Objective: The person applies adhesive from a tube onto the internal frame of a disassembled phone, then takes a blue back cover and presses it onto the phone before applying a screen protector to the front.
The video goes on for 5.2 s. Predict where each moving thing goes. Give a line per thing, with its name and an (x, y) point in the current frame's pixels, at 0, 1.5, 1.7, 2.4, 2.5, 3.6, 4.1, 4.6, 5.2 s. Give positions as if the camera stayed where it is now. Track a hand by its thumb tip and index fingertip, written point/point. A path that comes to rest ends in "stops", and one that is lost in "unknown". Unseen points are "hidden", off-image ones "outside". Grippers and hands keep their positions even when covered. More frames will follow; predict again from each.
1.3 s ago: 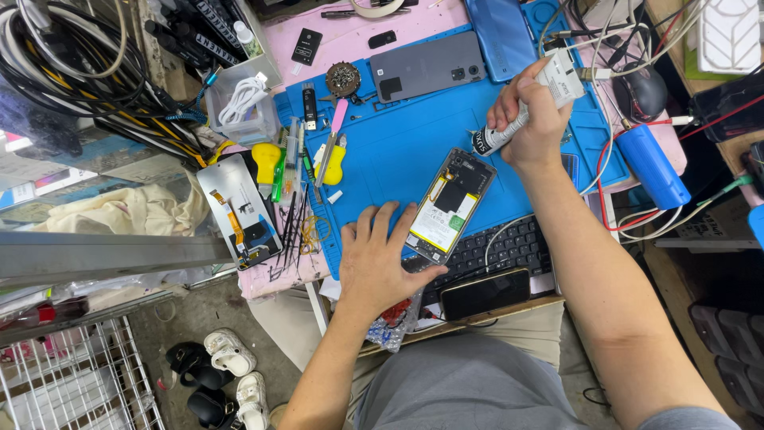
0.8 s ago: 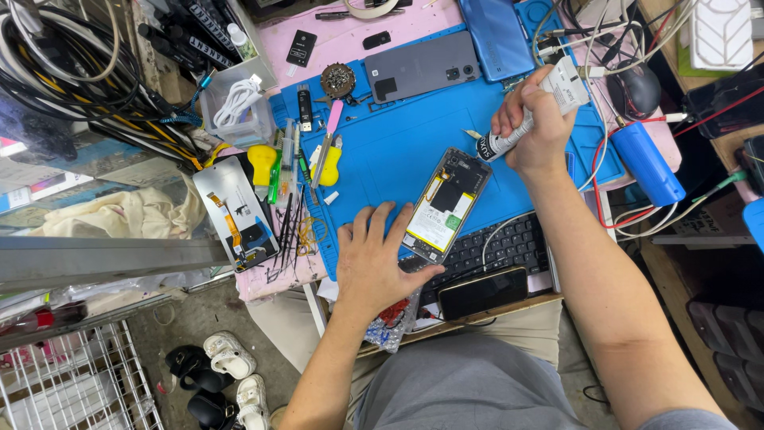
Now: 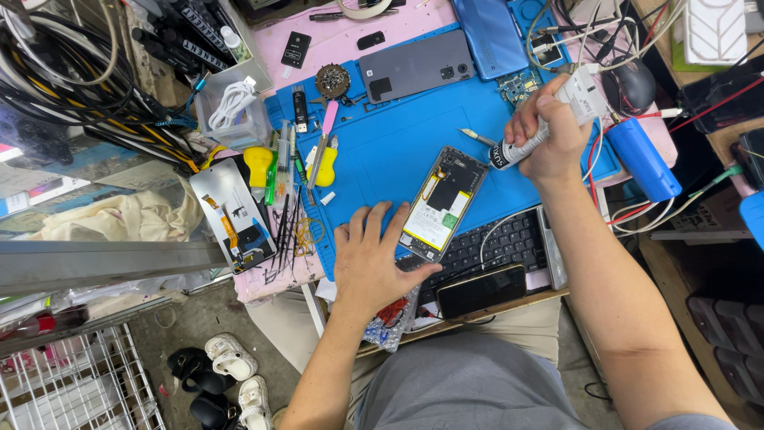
black and white adhesive tube: (549, 122) (530, 155) (525, 157) (518, 172) (513, 176) (492, 198) (483, 208) (467, 210) (448, 199)
left hand: (440, 269)/(405, 206) (440, 271)/(399, 204) (441, 271)/(398, 200) (441, 269)/(397, 194) (440, 269)/(396, 194) (439, 268)/(392, 191) stops
right hand: (547, 98)/(547, 101) (524, 137)/(524, 139) (516, 144)/(519, 144) (509, 160)/(509, 161) (504, 163)/(505, 164) (481, 190)/(484, 192) (469, 204)/(471, 203) (454, 205)/(455, 204) (433, 196)/(436, 196)

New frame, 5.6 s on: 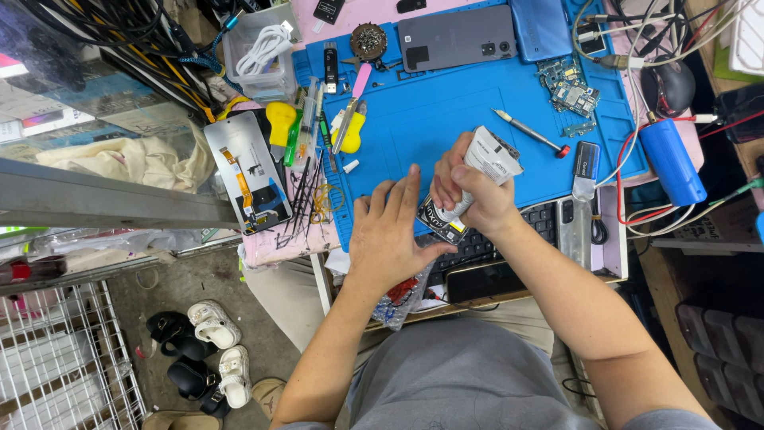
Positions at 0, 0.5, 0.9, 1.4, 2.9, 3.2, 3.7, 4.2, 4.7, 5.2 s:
black and white adhesive tube: (472, 179) (468, 164) (476, 151) (482, 142) (508, 119) (513, 114) (528, 99) (544, 86) (552, 79) (577, 78)
right hand: (459, 171)/(462, 173) (453, 154)/(456, 158) (463, 137)/(465, 141) (473, 128)/(474, 132) (501, 103)/(501, 104) (507, 96)/(507, 98) (522, 79)/(522, 81) (542, 64)/(539, 67) (551, 56)/(550, 57) (579, 47)/(572, 56)

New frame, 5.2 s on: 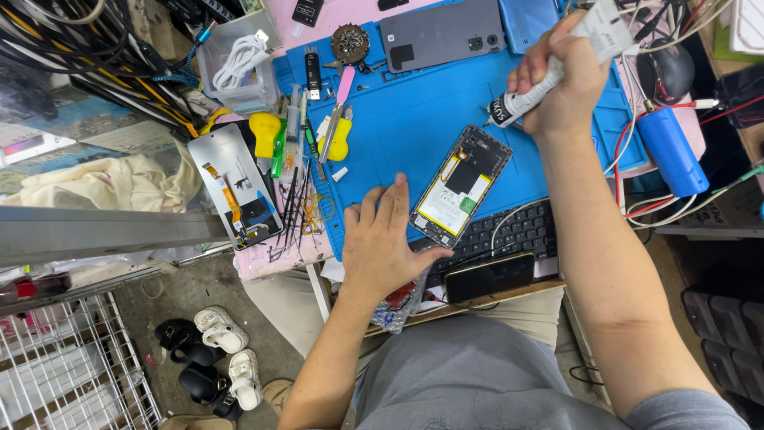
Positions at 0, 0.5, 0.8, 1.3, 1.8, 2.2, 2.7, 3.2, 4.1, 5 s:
black and white adhesive tube: (561, 68) (632, 99) (592, 137) (541, 133) (516, 143) (505, 144) (505, 143) (524, 141) (433, 158) (357, 184)
small white tube cap: (339, 174) (345, 159) (349, 148) (357, 128) (487, 101) (491, 107) (505, 103) (536, 105) (365, 135) (221, 164)
left hand: (451, 256)/(398, 175) (364, 191)/(356, 153) (328, 152)/(325, 134) (354, 143)/(353, 125) (472, 104)/(473, 82) (481, 109)/(475, 89) (495, 105)/(487, 86) (540, 110)/(533, 93) (380, 138)/(362, 112) (204, 179)/(192, 139)
right hand: (562, 36)/(555, 46) (641, 79)/(640, 58) (644, 109)/(608, 95) (588, 134)/(559, 120) (560, 149)/(523, 135) (549, 147)/(508, 136) (551, 147)/(509, 134) (568, 150)/(535, 128) (528, 189)/(459, 145) (447, 233)/(405, 219)

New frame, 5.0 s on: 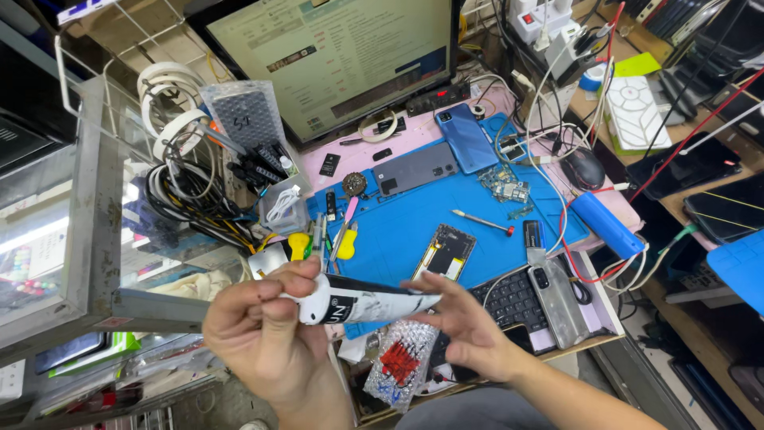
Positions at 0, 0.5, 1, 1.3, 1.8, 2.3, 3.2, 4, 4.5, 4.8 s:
black and white adhesive tube: (362, 303) (353, 327) (345, 317) (340, 310) stops
small white tube cap: (290, 297) (340, 275) (368, 262) (380, 256) stops
light blue back cover with gray inside: (415, 170) (415, 170) (415, 170) (427, 171) (422, 161) (435, 291) (441, 270) (482, 262) (499, 268) (446, 348)
left hand: (284, 304)/(279, 288) (353, 277)/(356, 270) (393, 231)/(387, 214) (414, 208)/(408, 154) (400, 198)/(388, 147) (402, 290)/(422, 267) (455, 301)/(389, 231) (449, 274)/(419, 212) (373, 263)/(378, 278) (403, 286)/(395, 298)
right hand: (440, 336)/(413, 330) (413, 409)/(403, 429) (456, 379)/(443, 381) (439, 360)/(427, 338) (428, 340)/(409, 322) (466, 289)/(445, 273) (459, 298)/(451, 291) (485, 284)/(483, 281) (505, 280)/(496, 271) (461, 359)/(442, 361)

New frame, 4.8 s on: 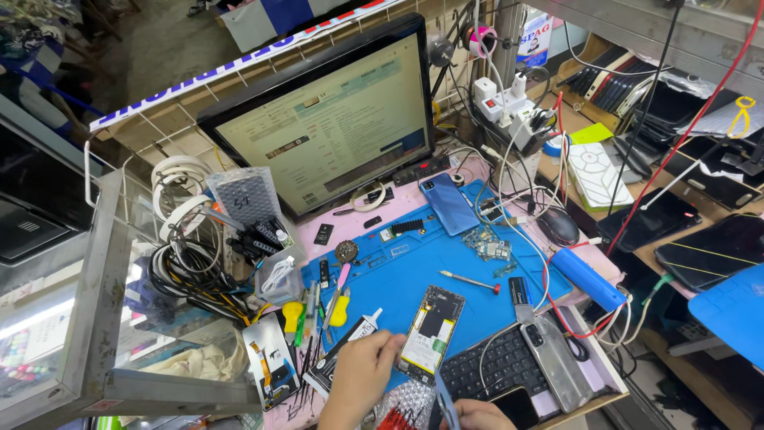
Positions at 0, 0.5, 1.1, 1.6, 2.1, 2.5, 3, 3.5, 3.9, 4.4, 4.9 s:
opened phone with exposed battery: (431, 333) (431, 333) (433, 338) (450, 332) (456, 324) (462, 328) (429, 321) (364, 297) (419, 283) (401, 293) (405, 289)
light blue back cover with gray inside: (446, 404) (476, 379) (457, 396) (494, 399) (531, 391) (540, 396) (536, 395) (459, 412) (483, 263) (432, 282) (437, 284)
left hand: (397, 340)/(391, 354) (425, 273)/(416, 266) (446, 272)/(441, 277) (441, 273)/(438, 271) (419, 287)/(420, 283) (426, 314)/(422, 299) (373, 288)/(417, 259) (311, 278)/(335, 238) (373, 265)/(391, 228) (381, 269)/(401, 240) (375, 268)/(403, 244)
right hand: (465, 416)/(446, 420) (456, 368)/(444, 369) (445, 379)/(432, 385) (475, 380)/(459, 366) (495, 359)/(479, 347) (500, 362)/(486, 355) (492, 351)/(464, 351) (456, 411)/(436, 375) (487, 298)/(486, 250) (435, 319)/(429, 283) (437, 325)/(432, 283)

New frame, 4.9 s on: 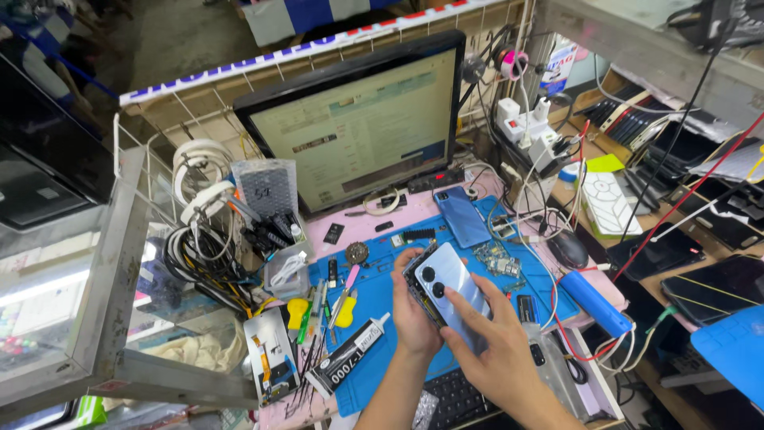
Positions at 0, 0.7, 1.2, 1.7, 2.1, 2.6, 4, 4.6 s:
opened phone with exposed battery: (424, 295) (442, 309) (446, 308) (445, 310) (445, 310) (445, 311) (459, 317) (460, 312)
light blue back cover with gray inside: (454, 295) (447, 305) (447, 305) (445, 307) (445, 308) (444, 309) (459, 317) (460, 312)
left hand: (391, 273)/(421, 253) (394, 278)/(427, 259) (396, 283)/(432, 264) (397, 287)/(430, 266) (396, 291)/(430, 267) (431, 290)/(435, 266) (437, 297)/(442, 294) (441, 315)/(439, 327)
right hand: (447, 336)/(448, 294) (442, 344)/(438, 303) (445, 345)/(436, 306) (445, 347)/(433, 308) (443, 348)/(431, 307) (446, 351)/(432, 303) (478, 313)/(464, 312) (478, 309)/(462, 306)

